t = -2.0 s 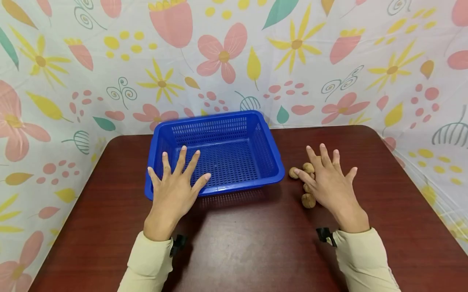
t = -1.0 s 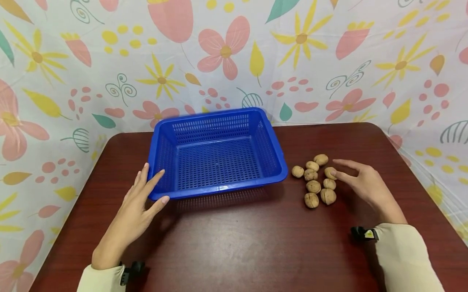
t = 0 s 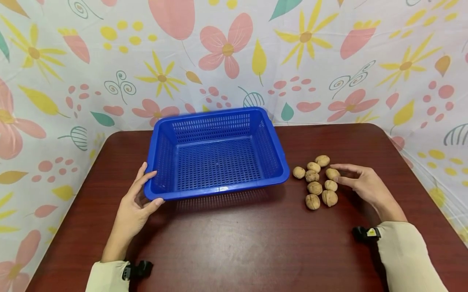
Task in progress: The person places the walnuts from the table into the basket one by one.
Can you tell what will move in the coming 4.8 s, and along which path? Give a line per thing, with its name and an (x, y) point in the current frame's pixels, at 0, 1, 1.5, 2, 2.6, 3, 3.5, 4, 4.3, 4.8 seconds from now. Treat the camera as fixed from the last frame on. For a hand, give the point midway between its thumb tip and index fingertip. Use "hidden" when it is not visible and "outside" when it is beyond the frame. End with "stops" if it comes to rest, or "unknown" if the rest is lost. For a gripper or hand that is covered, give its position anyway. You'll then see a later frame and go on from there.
light brown walnut: (333, 174) (325, 158) (290, 142) (228, 132) (191, 148) (181, 170) (184, 179) stops
right hand: (340, 173) (333, 158) (293, 140) (234, 134) (197, 148) (187, 170) (189, 179) (188, 177) (200, 161) (262, 133)

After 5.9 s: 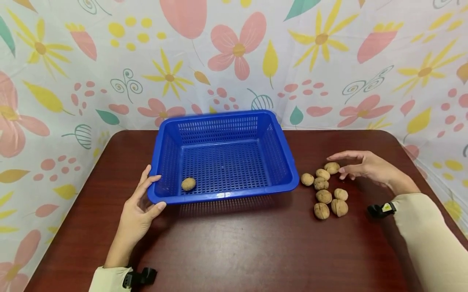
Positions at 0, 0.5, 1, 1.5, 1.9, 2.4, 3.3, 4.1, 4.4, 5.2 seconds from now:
light brown walnut: (332, 168) (332, 168) (333, 169) (332, 155) (306, 137) (240, 133) (188, 149) (187, 165) stops
right hand: (343, 164) (340, 167) (341, 167) (341, 154) (314, 134) (247, 132) (193, 147) (193, 164) (193, 164) (234, 130)

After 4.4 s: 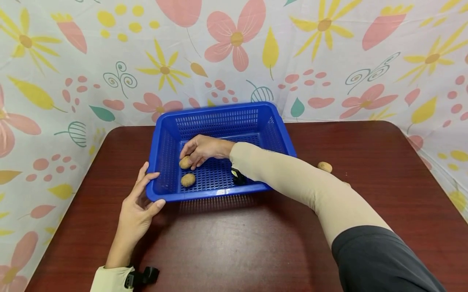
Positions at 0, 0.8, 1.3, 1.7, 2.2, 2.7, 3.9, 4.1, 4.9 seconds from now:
small pale walnut: (345, 189) (345, 189) (345, 189) (345, 189) (343, 187) (346, 182) (234, 119) (218, 123) (191, 140)
right hand: (191, 160) (234, 124) (346, 155) (359, 181) (349, 185) (351, 180) (238, 117) (222, 121) (195, 139)

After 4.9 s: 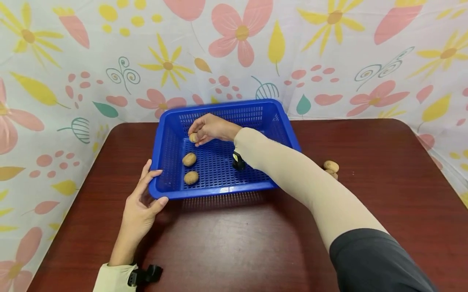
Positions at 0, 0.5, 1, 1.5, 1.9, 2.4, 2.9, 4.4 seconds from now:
large brown walnut: (350, 202) (350, 202) (350, 202) (350, 202) (350, 202) (350, 202) (349, 201) (345, 168)
right hand: (199, 136) (195, 142) (197, 140) (244, 121) (322, 136) (364, 190) (360, 198) (352, 165)

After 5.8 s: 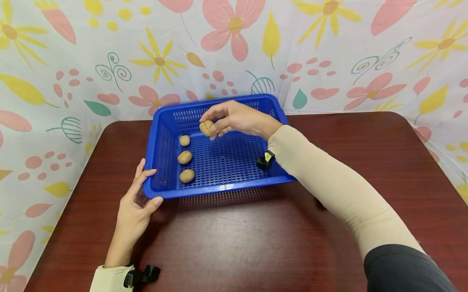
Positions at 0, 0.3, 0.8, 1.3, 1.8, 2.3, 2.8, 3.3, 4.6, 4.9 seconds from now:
large brown walnut: (208, 127) (205, 147) (206, 167) (206, 171) stops
right hand: (214, 126) (211, 145) (211, 166) (211, 170) (210, 170) (216, 153) (267, 127) (341, 136) (335, 160) (335, 161)

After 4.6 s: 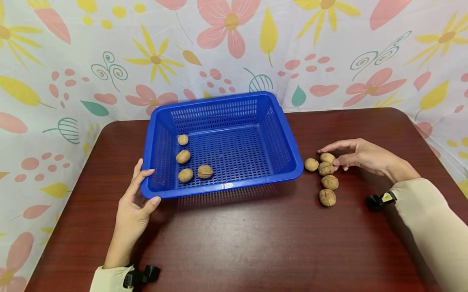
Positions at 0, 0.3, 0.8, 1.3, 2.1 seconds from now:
light brown walnut: (328, 158) (328, 158) (331, 153) (327, 130) (250, 106)
right hand: (335, 158) (335, 158) (338, 152) (336, 130) (256, 107)

